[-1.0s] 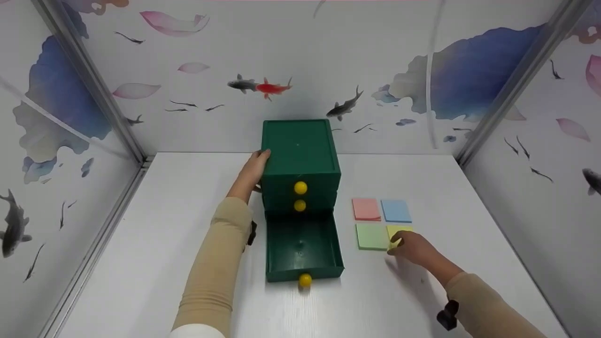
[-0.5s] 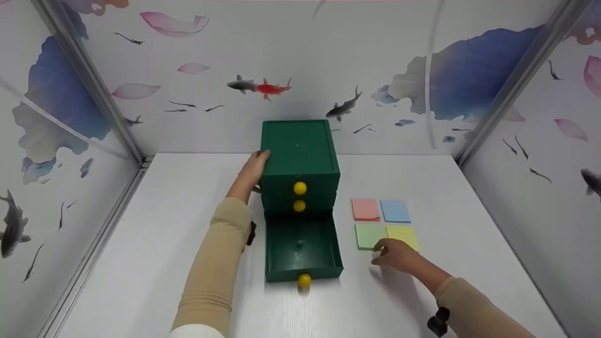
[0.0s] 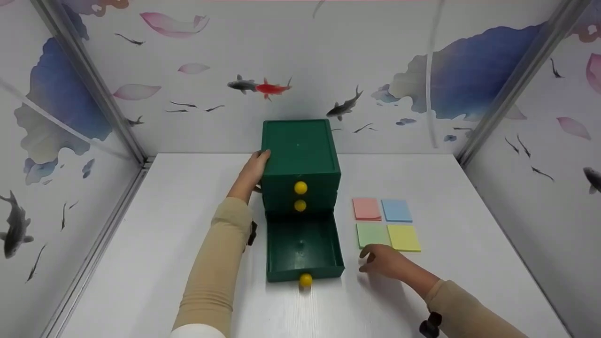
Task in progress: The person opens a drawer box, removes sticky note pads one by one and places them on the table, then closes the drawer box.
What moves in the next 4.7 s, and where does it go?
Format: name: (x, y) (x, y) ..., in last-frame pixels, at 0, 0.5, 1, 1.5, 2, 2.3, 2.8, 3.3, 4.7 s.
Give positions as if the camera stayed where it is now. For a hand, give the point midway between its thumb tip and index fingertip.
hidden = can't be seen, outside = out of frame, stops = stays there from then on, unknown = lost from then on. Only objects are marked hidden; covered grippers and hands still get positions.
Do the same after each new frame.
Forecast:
green drawer with yellow knob: (303, 250) (303, 250) (304, 250) (303, 248) (302, 242) (301, 240) (300, 237) (301, 235) (300, 230)
right hand: (363, 264) (351, 267) (340, 260) (338, 257) (337, 253) (336, 249) (335, 245) (334, 242) (334, 233)

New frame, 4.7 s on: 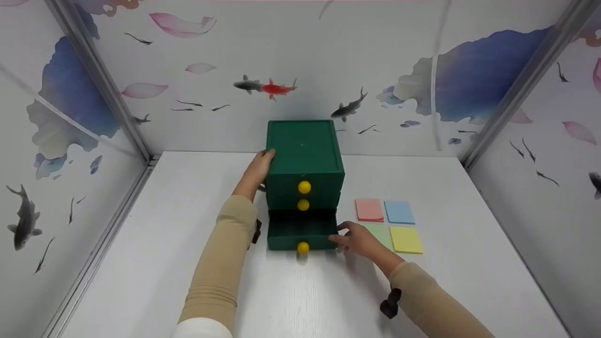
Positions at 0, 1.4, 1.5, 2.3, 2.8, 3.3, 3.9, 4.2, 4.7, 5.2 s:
green drawer with yellow knob: (302, 230) (302, 226) (302, 226) (302, 222) (302, 220) stops
right hand: (336, 234) (336, 229) (337, 229) (339, 226) (339, 224) (338, 221) stops

